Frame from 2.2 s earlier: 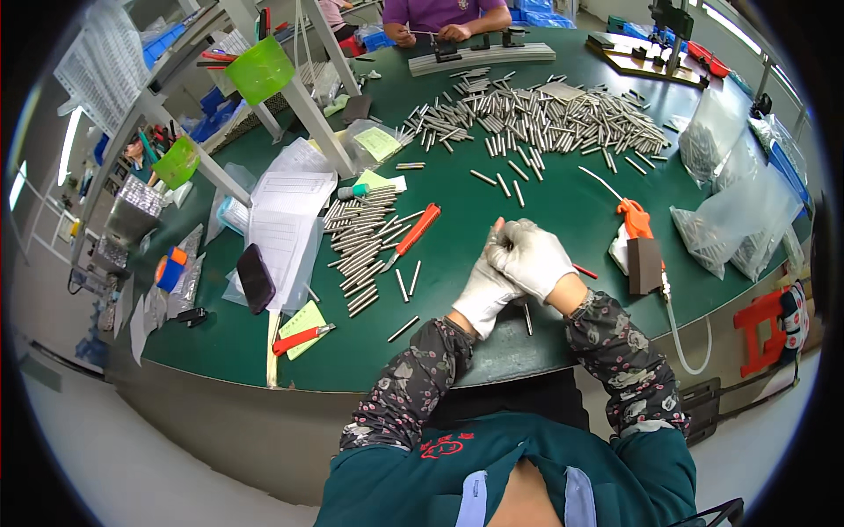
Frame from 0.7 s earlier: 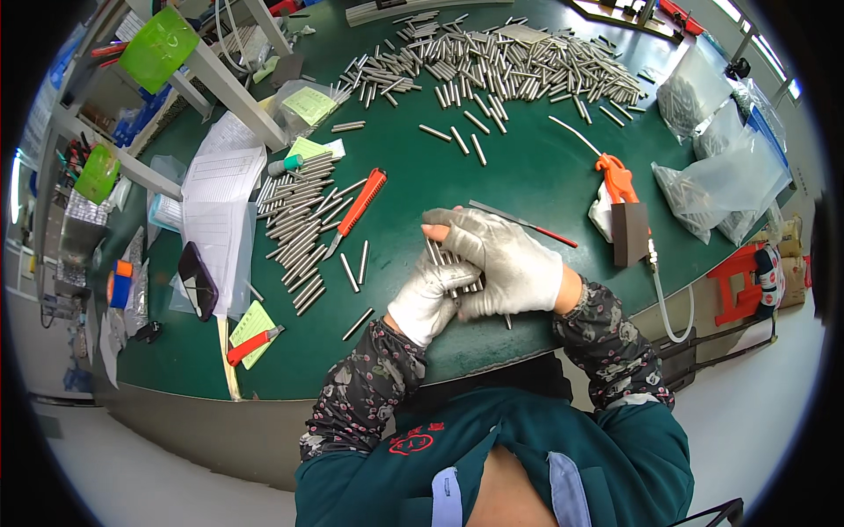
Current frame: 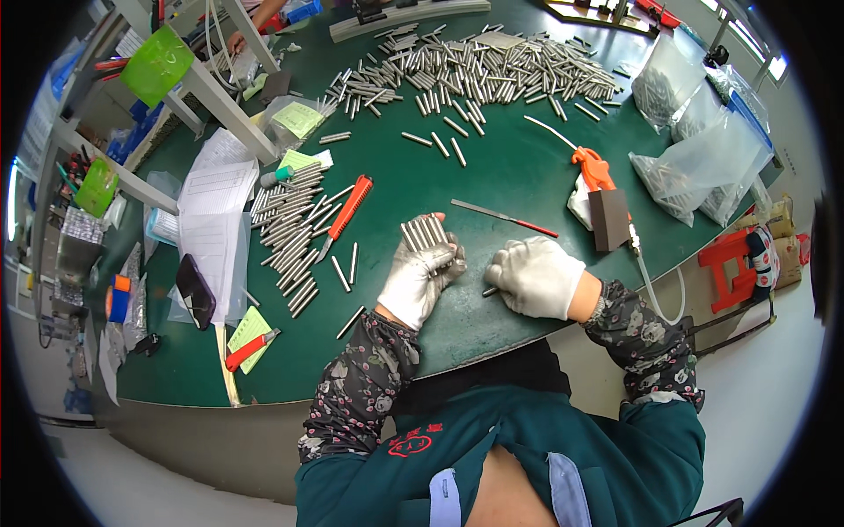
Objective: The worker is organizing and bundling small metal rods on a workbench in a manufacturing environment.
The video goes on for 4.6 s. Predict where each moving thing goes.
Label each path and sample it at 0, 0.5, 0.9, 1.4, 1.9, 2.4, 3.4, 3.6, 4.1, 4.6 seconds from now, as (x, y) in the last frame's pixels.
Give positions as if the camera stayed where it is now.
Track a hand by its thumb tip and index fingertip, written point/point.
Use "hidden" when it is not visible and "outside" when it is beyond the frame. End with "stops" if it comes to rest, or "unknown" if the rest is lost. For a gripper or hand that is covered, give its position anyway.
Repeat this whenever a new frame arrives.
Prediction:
bundle of metal rods: (426, 240) (437, 242) (437, 246) (434, 261) (429, 258) (425, 258) (440, 249) (439, 250) (441, 242) (440, 240)
single metal rod: (492, 291) (453, 236) hidden hidden hidden hidden hidden hidden hidden hidden
left hand: (452, 249)/(441, 218) (461, 254)/(455, 224) (462, 260)/(455, 222) (465, 279)/(468, 239) (456, 274)/(452, 227) (456, 272)/(452, 228) (458, 257)/(437, 222) (455, 257)/(432, 222) (449, 245)/(442, 221) (461, 249)/(447, 226)
right hand: (508, 288)/(501, 278) (461, 238)/(460, 229) (466, 239)/(457, 193) (446, 282)/(422, 236) (444, 271)/(419, 231) (437, 292)/(413, 233) (459, 264)/(452, 231) (460, 263)/(452, 230) (457, 260)/(454, 230) (458, 256)/(452, 227)

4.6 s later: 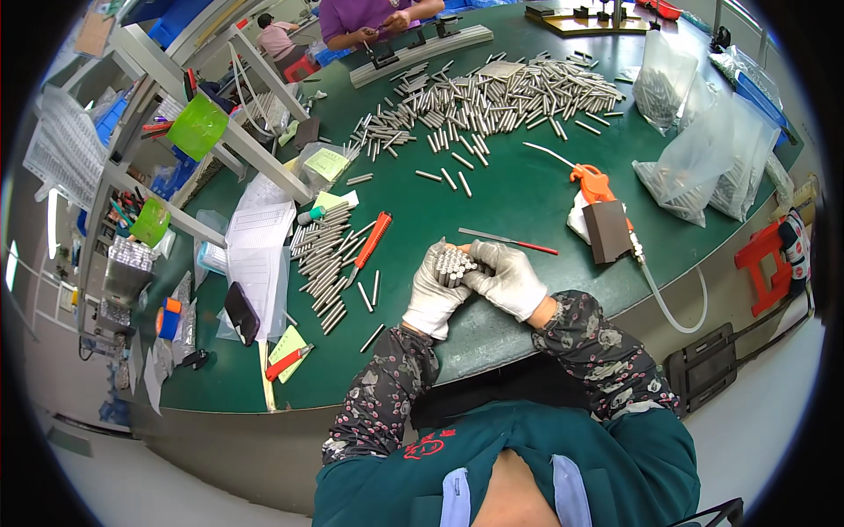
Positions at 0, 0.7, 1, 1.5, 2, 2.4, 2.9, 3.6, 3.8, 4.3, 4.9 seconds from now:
bundle of metal rods: (454, 265) (455, 262) (455, 263) (456, 263) (455, 262) (454, 266) (464, 265) (473, 252) (473, 255) (437, 252) (425, 256)
single metal rod: hidden hidden hidden hidden hidden hidden hidden (382, 309) (357, 330) (411, 304) (481, 268)
left hand: (476, 272)/(462, 252) (481, 280)/(459, 245) (483, 282)/(460, 242) (476, 284)/(459, 243) (479, 282)/(460, 243) (480, 283)/(458, 242) (484, 280)/(464, 238) (440, 260)/(439, 236) (454, 257)/(450, 234) (465, 262)/(450, 243) (448, 264)/(437, 244)
right hand: (468, 277)/(461, 252) (467, 273)/(462, 247) (468, 273)/(463, 248) (466, 273)/(463, 248) (477, 267)/(476, 251) (471, 270)/(471, 262) (479, 256)/(470, 246) (390, 284)/(387, 282) (361, 307)/(364, 305) (470, 296)/(473, 292) (489, 291)/(493, 293)

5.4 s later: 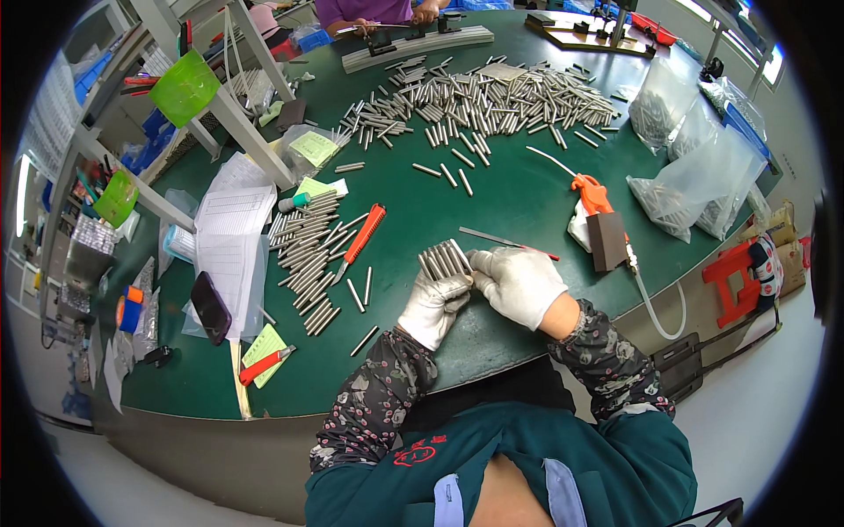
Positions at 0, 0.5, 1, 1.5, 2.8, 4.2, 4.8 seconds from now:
bundle of metal rods: (443, 263) (443, 263) (459, 273) (460, 279) (461, 271) (461, 276) (463, 269)
left hand: (467, 280)/(463, 262) (469, 283)/(462, 257) (474, 285)/(456, 244) (465, 270)/(461, 256) (479, 296)/(458, 243) (468, 283)/(462, 255) (474, 292)/(464, 242)
right hand: (481, 275)/(481, 270) (484, 272)/(477, 262) (469, 289)/(468, 257) (470, 295)/(470, 266) (471, 286)/(468, 258) (470, 269)/(473, 264) (582, 248)/(615, 210)

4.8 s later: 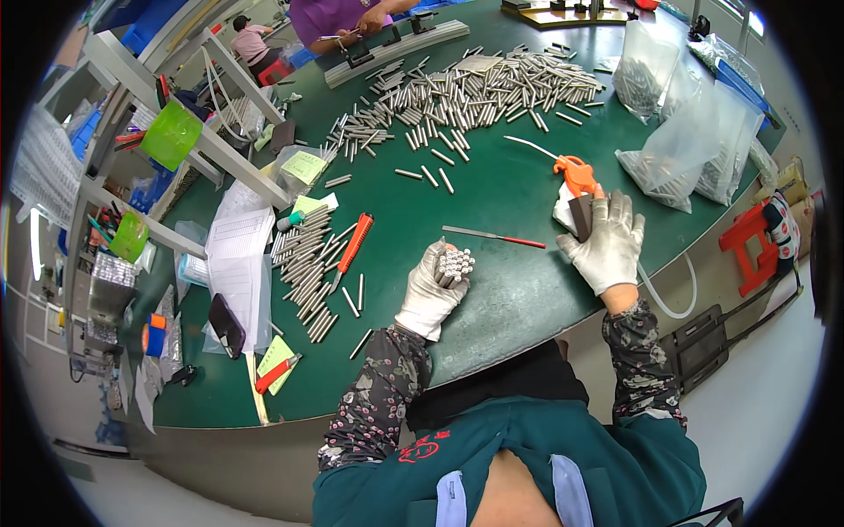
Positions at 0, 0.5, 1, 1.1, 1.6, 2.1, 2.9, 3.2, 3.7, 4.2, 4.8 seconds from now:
bundle of metal rods: (454, 266) (452, 266) (460, 265) (461, 264) (464, 270) (464, 269) (439, 262) (428, 272) (433, 275) (438, 274) (442, 271)
dark brown sanding pad: (589, 219) (478, 242) (459, 253) (507, 204) (496, 212) (494, 219) (527, 237) (527, 237) (527, 237) (527, 237) (515, 239)
left hand: (468, 287)/(451, 240) (468, 284)/(452, 238) (466, 282)/(459, 243) (472, 282)/(461, 243) (473, 286)/(465, 248) (481, 288)/(465, 246) (463, 281)/(453, 250) (452, 290)/(454, 253) (457, 293)/(457, 253) (450, 295)/(457, 266) (467, 290)/(448, 249)
right hand: (573, 232)/(603, 188) (484, 282)/(470, 236) (477, 278)/(459, 247) (493, 248)/(481, 210) (491, 239)/(480, 213) (500, 261)/(478, 227) (475, 298)/(456, 230) (445, 297)/(422, 252) (443, 300)/(419, 252) (447, 307)/(422, 251) (499, 277)/(497, 209)

